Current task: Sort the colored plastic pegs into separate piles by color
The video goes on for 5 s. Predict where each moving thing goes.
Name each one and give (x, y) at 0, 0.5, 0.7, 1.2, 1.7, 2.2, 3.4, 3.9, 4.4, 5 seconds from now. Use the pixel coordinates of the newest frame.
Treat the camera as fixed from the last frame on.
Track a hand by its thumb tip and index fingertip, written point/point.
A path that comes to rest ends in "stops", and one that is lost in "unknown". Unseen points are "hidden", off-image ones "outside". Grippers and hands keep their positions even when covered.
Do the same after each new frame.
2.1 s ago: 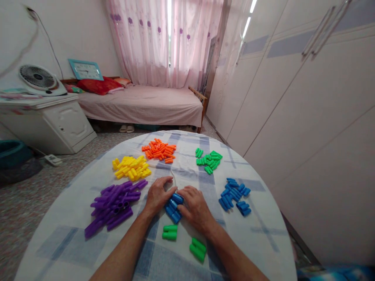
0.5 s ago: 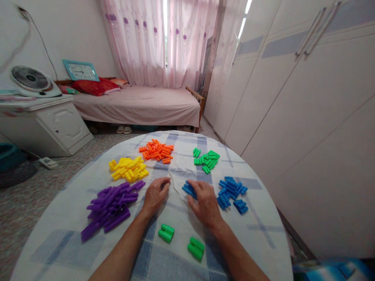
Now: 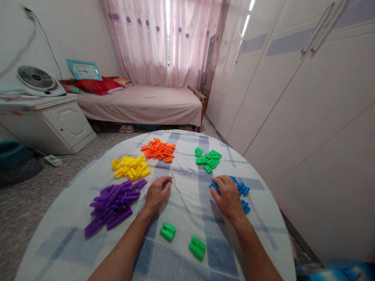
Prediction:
green double peg: (197, 247) (195, 244) (193, 234) (204, 164) (208, 168) (208, 168) hidden hidden hidden hidden
green double peg: (168, 232) (168, 232) (168, 232) (168, 232) (174, 217) (198, 166) hidden hidden hidden hidden
pile of blue pegs: (238, 191) (238, 191) (238, 191) (238, 191) (238, 191) (226, 194) (191, 196) stops
pile of purple pegs: (114, 205) (114, 205) (114, 205) (114, 205) (114, 205) (114, 205) (114, 205) (114, 205) (124, 196) (163, 196)
left hand: (169, 183)/(172, 179) (169, 183)/(172, 178) (169, 183)/(172, 178) (169, 183)/(173, 179) (169, 183)/(172, 179) (169, 183)/(173, 179) (171, 184)/(174, 181) (154, 219)/(159, 207) (108, 193)/(113, 186) (154, 196)/(160, 187)
right hand: (213, 188)/(210, 180) (196, 245)/(189, 236) (196, 228)/(187, 231) (196, 172)/(194, 166) (176, 220)/(170, 213) (229, 170)/(231, 165) (210, 202)/(208, 193) (211, 202)/(208, 193) (213, 203)/(209, 194) (214, 204)/(208, 195)

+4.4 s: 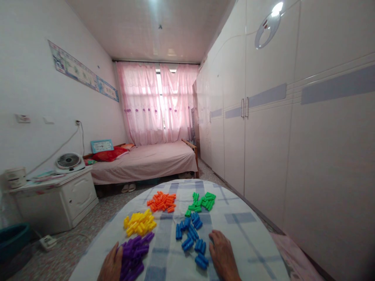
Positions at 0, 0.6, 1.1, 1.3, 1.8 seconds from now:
pile of purple pegs: (134, 255) (169, 247) stops
left hand: (123, 250)/(126, 244) (162, 246)/(166, 237) stops

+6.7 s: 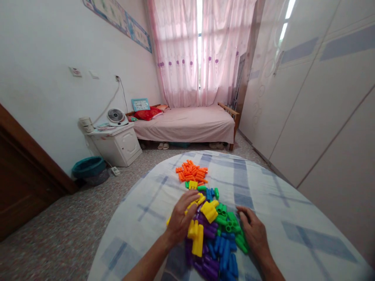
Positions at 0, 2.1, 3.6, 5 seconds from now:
pile of yellow pegs: (199, 217) (189, 221) stops
pile of orange pegs: (192, 173) (211, 190) (190, 203) (190, 203)
left hand: (194, 206)/(200, 199) (216, 199)/(224, 196) unknown

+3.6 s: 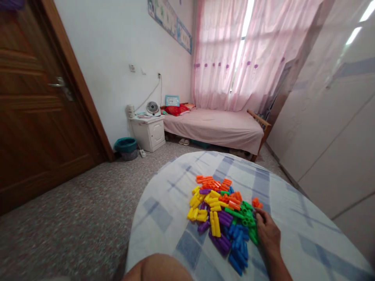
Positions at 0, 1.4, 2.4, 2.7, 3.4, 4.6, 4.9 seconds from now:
right hand: (258, 214)/(255, 211) (266, 252)/(262, 240) (237, 208)/(239, 201) (247, 205)/(236, 200) (222, 261)/(230, 227) (244, 198)/(243, 193) (243, 191)/(239, 186)

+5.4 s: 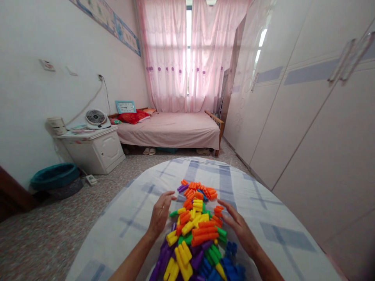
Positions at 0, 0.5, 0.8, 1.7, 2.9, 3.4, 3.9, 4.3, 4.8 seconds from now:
heap of mixed-color pegs: (193, 234) (196, 227) (196, 235) (195, 236) (200, 264) (198, 276) (198, 276) (198, 276) (202, 267)
left hand: (169, 198)/(177, 199) (190, 185)/(193, 183) (197, 185)/(204, 187) (159, 205)/(167, 204) (189, 273)/(196, 255) outside outside outside (169, 278)/(162, 254)
right hand: (223, 213)/(218, 202) (207, 191)/(204, 187) (202, 187)/(198, 183) (207, 183)/(207, 177) (244, 280)/(239, 264) outside outside/(231, 277) outside outside

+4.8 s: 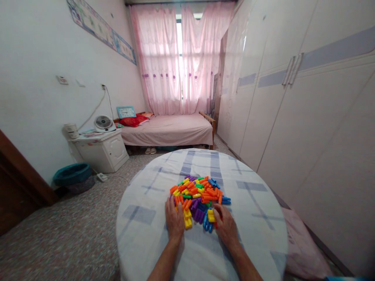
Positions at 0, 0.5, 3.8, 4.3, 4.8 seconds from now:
heap of mixed-color pegs: (198, 199) (195, 199) (193, 173) (193, 173) (194, 186)
left hand: (179, 204)/(174, 197) (170, 191)/(169, 186) unknown
right hand: (215, 210)/(212, 207) (219, 191)/(221, 187) unknown

